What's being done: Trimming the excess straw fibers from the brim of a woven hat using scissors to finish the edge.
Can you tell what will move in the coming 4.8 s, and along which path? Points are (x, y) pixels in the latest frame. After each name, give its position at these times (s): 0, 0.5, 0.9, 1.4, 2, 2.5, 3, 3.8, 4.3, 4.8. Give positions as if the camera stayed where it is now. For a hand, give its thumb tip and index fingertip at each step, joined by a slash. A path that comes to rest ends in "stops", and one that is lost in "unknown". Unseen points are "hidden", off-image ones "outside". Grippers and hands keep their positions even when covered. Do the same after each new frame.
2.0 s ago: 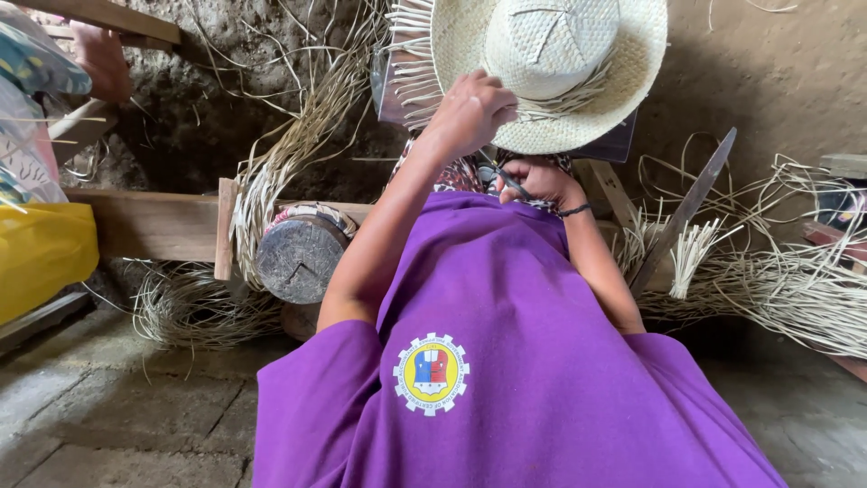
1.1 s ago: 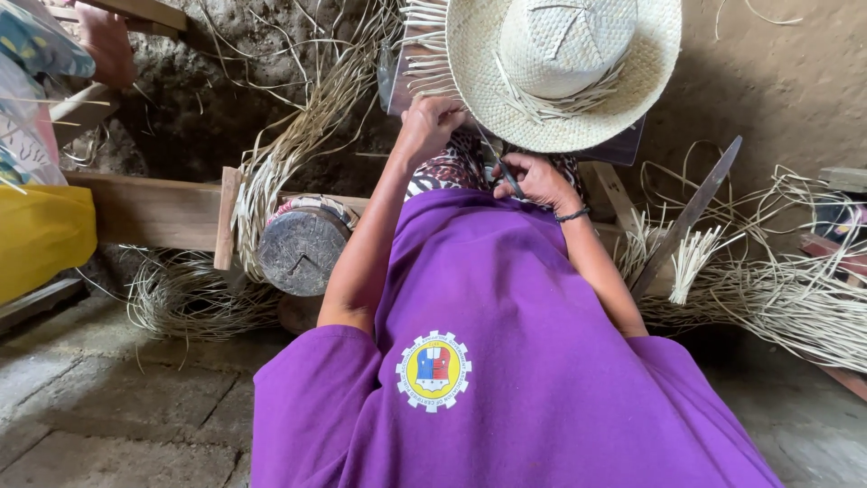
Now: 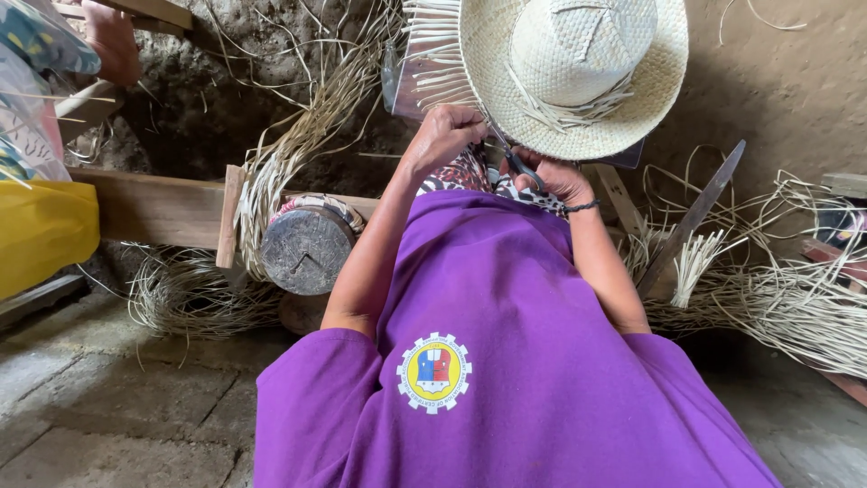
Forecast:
left hand: (481, 132)/(481, 136) (483, 135)/(483, 140) (477, 134)/(477, 135) (461, 82)/(465, 98) (466, 110)/(466, 105) (474, 114)/(479, 114) (479, 131)/(476, 128) (478, 138)/(474, 139) (471, 110)/(467, 125) (459, 103)/(466, 99)
right hand: (509, 182)/(502, 163) (508, 185)/(508, 164) (504, 188)/(506, 169) (505, 196)/(505, 185) (503, 192)/(502, 177) (501, 187)/(504, 174) (506, 182)/(505, 159) (497, 180)/(501, 155) (508, 189)/(509, 180) (504, 190)/(506, 178)

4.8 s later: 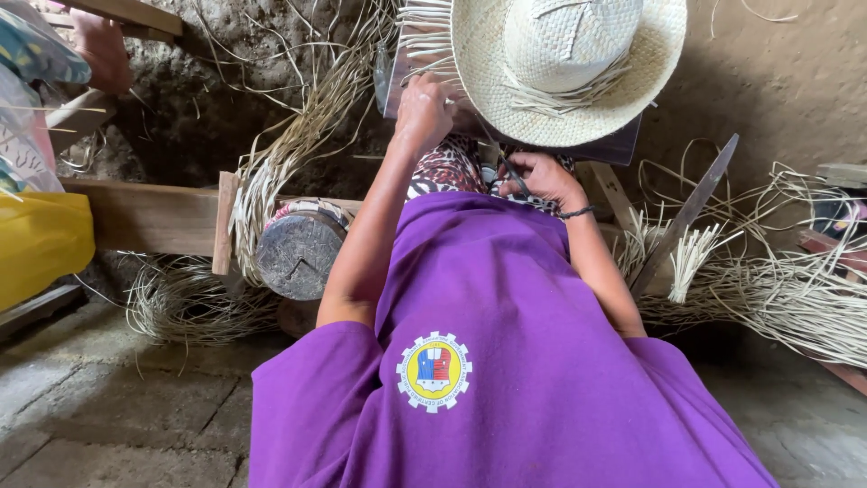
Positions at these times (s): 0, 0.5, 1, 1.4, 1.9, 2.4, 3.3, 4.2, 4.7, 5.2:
black-handled scissors: (505, 161) (507, 157) (512, 152) (517, 149) (527, 147) (522, 148) (510, 138) stops
left hand: (450, 104)/(457, 99) (473, 107)/(457, 117) (474, 108)/(463, 128) (480, 108)/(470, 129) (486, 113)/(491, 120) (484, 111)/(485, 119) (482, 119)/(478, 131) (480, 116)/(480, 124) (481, 121)/(475, 133) (488, 125)/(478, 138)
right hand: (497, 190)/(499, 177) (497, 188)/(502, 174) (505, 186)/(505, 171) (506, 180)/(512, 169) (513, 185)/(520, 170) (519, 189)/(513, 164) (517, 173)/(503, 152) (514, 186)/(503, 163) stops

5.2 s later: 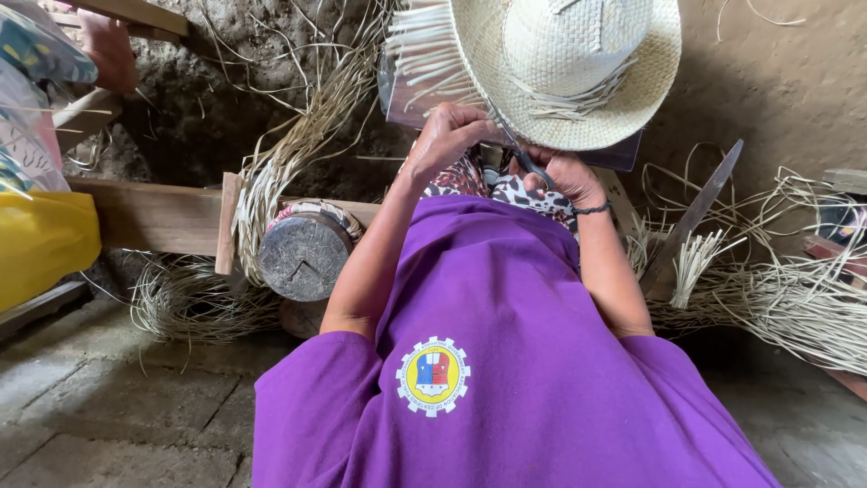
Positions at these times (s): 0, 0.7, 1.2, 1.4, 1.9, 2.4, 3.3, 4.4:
left hand: (493, 130)/(483, 143) (487, 132)/(473, 147) (526, 82)/(517, 113) (531, 73)/(530, 79) (470, 122)/(466, 115) (485, 116)/(484, 129) (490, 113)/(484, 134) (479, 128)/(474, 143)
right hand: (518, 189)/(513, 167) (510, 182)/(509, 165) (509, 192)/(508, 181) (512, 193)/(508, 183) (511, 196)/(508, 181) (512, 187)/(510, 160) (525, 172)/(522, 155) (523, 181)/(520, 166)

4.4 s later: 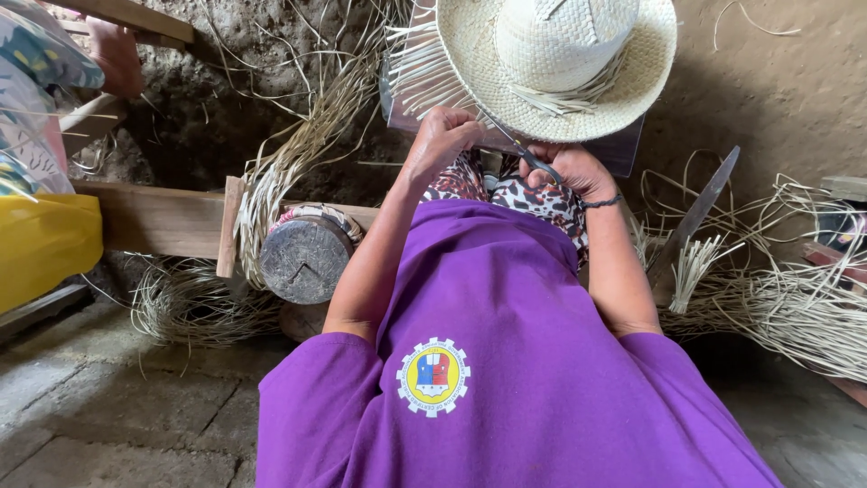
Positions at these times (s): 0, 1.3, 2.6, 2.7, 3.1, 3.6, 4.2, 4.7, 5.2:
woven straw hat: (557, 41) (550, 37) (543, 34) (541, 35) (540, 35) (539, 35) (540, 30) stops
black-handled scissors: (519, 146) (518, 167) (517, 149) (516, 149) (513, 146) (514, 146) (524, 163) (516, 159) (518, 157)
left hand: (478, 133)/(473, 147) (513, 83)/(513, 71) (475, 128)/(472, 138) (479, 134)/(476, 142) (482, 139)/(476, 148) (476, 142)/(476, 149) (534, 80)/(530, 66) (455, 125)/(450, 113) (462, 113)/(450, 111)
right hand: (522, 185)/(519, 170) (517, 197)/(516, 190) (521, 181)/(512, 163) (520, 179)/(513, 166) (521, 184)/(514, 167) (514, 181)/(513, 166) (525, 194)/(526, 192) (514, 198)/(518, 186) (517, 197)/(520, 183)

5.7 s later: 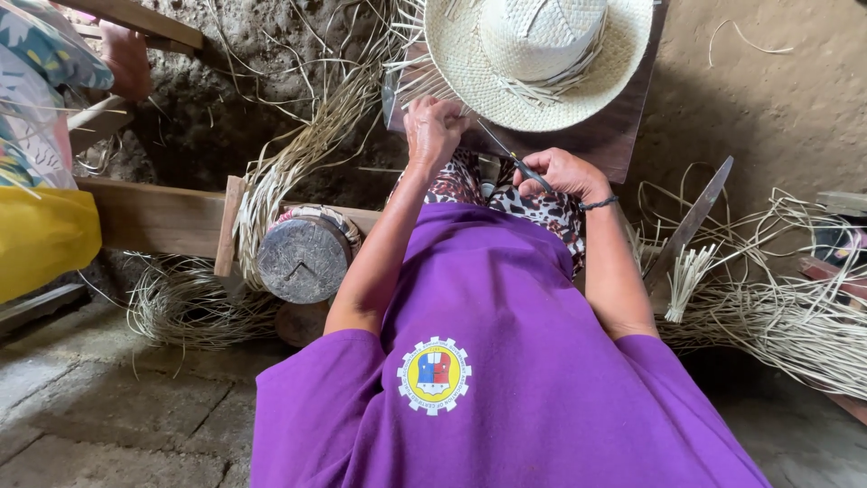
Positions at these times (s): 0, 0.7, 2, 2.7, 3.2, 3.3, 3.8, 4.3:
woven straw hat: (538, 35) (531, 45) (519, 44) (519, 46) stops
left hand: (470, 123)/(458, 116) (474, 140)/(471, 143) (474, 145)/(473, 150) (470, 150)/(469, 154) (467, 151)/(468, 156) (468, 153)/(468, 158) (472, 158)/(472, 162) (474, 160)/(474, 162)
right hand: (514, 198)/(516, 186) (514, 199)/(501, 175) (520, 192)/(506, 176) (515, 202)/(504, 181) (516, 196)/(509, 177) stops

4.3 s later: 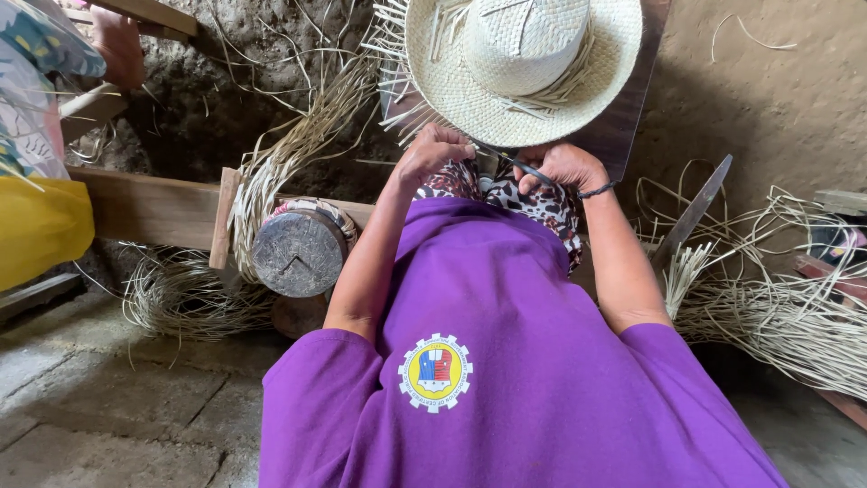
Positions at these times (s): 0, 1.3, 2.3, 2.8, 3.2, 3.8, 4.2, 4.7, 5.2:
black-handled scissors: (512, 160) (516, 159) (507, 154) (507, 154) (509, 157) (512, 160) (513, 162) (532, 176) (520, 170)
left hand: (473, 155)/(473, 156) (466, 140)/(456, 135) (473, 140)/(472, 155) (472, 143)/(467, 160) (470, 147)/(466, 162) (477, 155)/(467, 169) (473, 141)/(469, 153) (447, 93)/(461, 108) (458, 135)/(456, 143)
right hand: (515, 197)/(512, 177) (522, 198)/(517, 182) (519, 199)/(517, 184) (518, 192)/(510, 174) (516, 195)/(513, 177) (518, 194)/(516, 177) (522, 201)/(520, 186) (543, 215)/(533, 199) (519, 211)/(523, 193)

